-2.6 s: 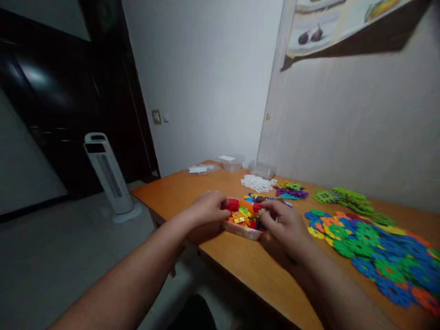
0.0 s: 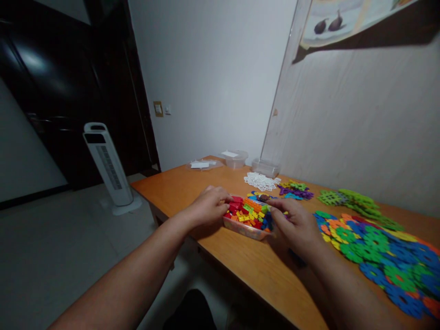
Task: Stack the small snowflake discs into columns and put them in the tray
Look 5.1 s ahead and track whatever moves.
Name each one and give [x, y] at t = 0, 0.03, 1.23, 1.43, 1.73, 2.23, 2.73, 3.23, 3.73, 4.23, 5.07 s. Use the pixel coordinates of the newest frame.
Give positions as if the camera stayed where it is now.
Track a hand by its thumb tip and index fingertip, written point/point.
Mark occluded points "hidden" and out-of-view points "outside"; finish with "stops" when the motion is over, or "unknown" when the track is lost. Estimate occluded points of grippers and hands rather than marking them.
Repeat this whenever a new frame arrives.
clear plastic box of colorful bricks: [247, 220] [247, 220] [247, 220] [247, 220] [247, 220] [247, 220] [247, 220] [242, 215] [242, 212] [242, 212] [236, 214]
left hand: [229, 206]/[236, 204] [229, 206]/[237, 203] [241, 213]/[251, 210] [241, 212]/[249, 211] [242, 204]/[244, 202] [253, 215]/[256, 209] [239, 194]/[245, 190] [222, 187]/[234, 191] [215, 184]/[230, 186] [215, 184]/[229, 186] [230, 192]/[236, 191]
right hand: [274, 209]/[268, 205] [276, 208]/[270, 205] [264, 209]/[262, 207] [262, 216]/[259, 218] [272, 211]/[271, 213] [272, 210]/[267, 204] [265, 214]/[258, 202] [250, 231]/[254, 201] [253, 225]/[257, 198] [252, 226]/[256, 200] [250, 231]/[244, 208]

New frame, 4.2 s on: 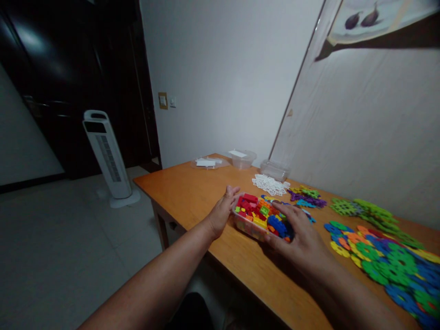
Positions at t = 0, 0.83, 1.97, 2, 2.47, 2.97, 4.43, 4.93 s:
left hand: [228, 186]/[240, 188] [245, 196]/[248, 194] [249, 212]/[253, 196] [249, 212]/[254, 197] [248, 210]/[255, 201] [252, 213]/[257, 205] [254, 196]/[253, 188] [208, 173]/[209, 172]
right hand: [267, 235]/[271, 206] [267, 241]/[260, 215] [286, 220]/[275, 207] [290, 218]/[279, 205] [280, 220]/[273, 206] [268, 229]/[261, 211] [301, 214]/[296, 205] unknown

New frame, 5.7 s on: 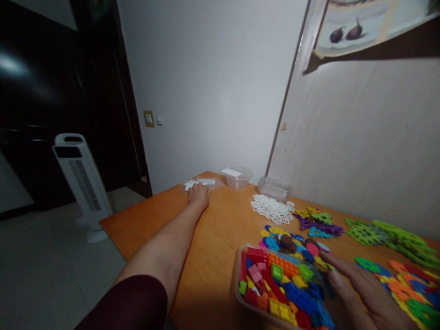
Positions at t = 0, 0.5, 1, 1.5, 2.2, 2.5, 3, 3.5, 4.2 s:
clear plastic lid with label: [195, 185] [190, 190] [219, 188] [294, 236] [282, 278] [283, 282] [279, 279] [279, 281] [277, 277]
left hand: [208, 193]/[207, 194] [204, 189]/[204, 189] [202, 173]/[199, 176] [249, 222]/[248, 221] [235, 255]/[228, 260] [245, 257]/[241, 262] [250, 262]/[246, 259] [251, 264]/[250, 265] [245, 262]/[237, 236]
right hand: [333, 288]/[322, 258] [323, 279]/[313, 255] [345, 276]/[330, 251] [348, 274]/[329, 240] [327, 280]/[313, 266] [319, 279]/[306, 262] [311, 276]/[304, 255] [311, 279]/[300, 252] [312, 274]/[300, 251]

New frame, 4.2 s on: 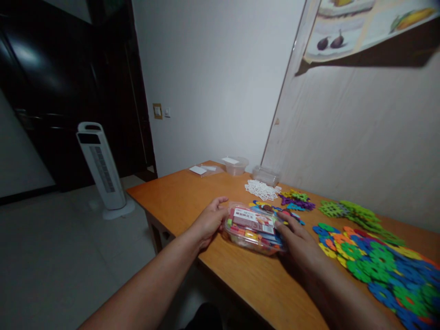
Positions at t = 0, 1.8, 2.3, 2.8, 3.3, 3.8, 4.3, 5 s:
clear plastic lid with label: [253, 222] [255, 222] [256, 223] [255, 224] [262, 226] stops
right hand: [276, 221]/[274, 213] [279, 220]/[281, 231] [279, 220]/[278, 228] [277, 219]/[274, 212] [277, 219]/[273, 213] [280, 219]/[276, 212] [280, 221]/[275, 220] [279, 222]/[272, 221]

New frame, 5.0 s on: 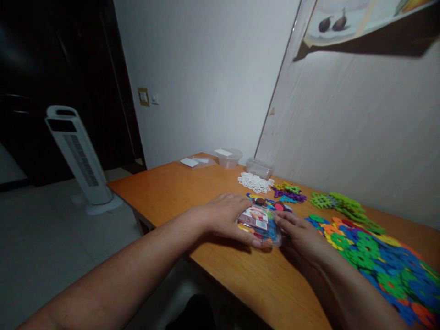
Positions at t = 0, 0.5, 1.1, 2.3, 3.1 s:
clear plastic box of colorful bricks: [256, 231] [256, 231] [256, 231] [245, 231] [264, 237]
clear plastic lid with label: [254, 219] [254, 218] [252, 218] [247, 217] [263, 217]
left hand: [262, 251]/[256, 214] [260, 251]/[257, 214] [259, 251]/[254, 213] [222, 197]/[228, 213] [241, 215]/[244, 226]
right hand: [273, 216]/[265, 214] [273, 215]/[267, 202] [266, 222]/[261, 208] [279, 210]/[282, 234] [285, 229]/[282, 225]

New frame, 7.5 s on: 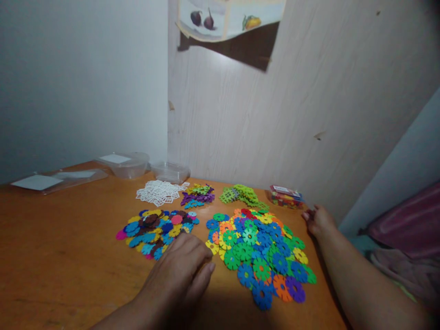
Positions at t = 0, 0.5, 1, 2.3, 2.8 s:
left hand: [210, 266]/[211, 268] [204, 254]/[204, 260] [214, 276]/[198, 289] [147, 212]/[148, 235] [81, 200]/[79, 220]
right hand: [315, 202]/[313, 204] [320, 215]/[320, 217] [291, 209]/[287, 207] [197, 248]/[203, 258] [199, 247]/[200, 247]

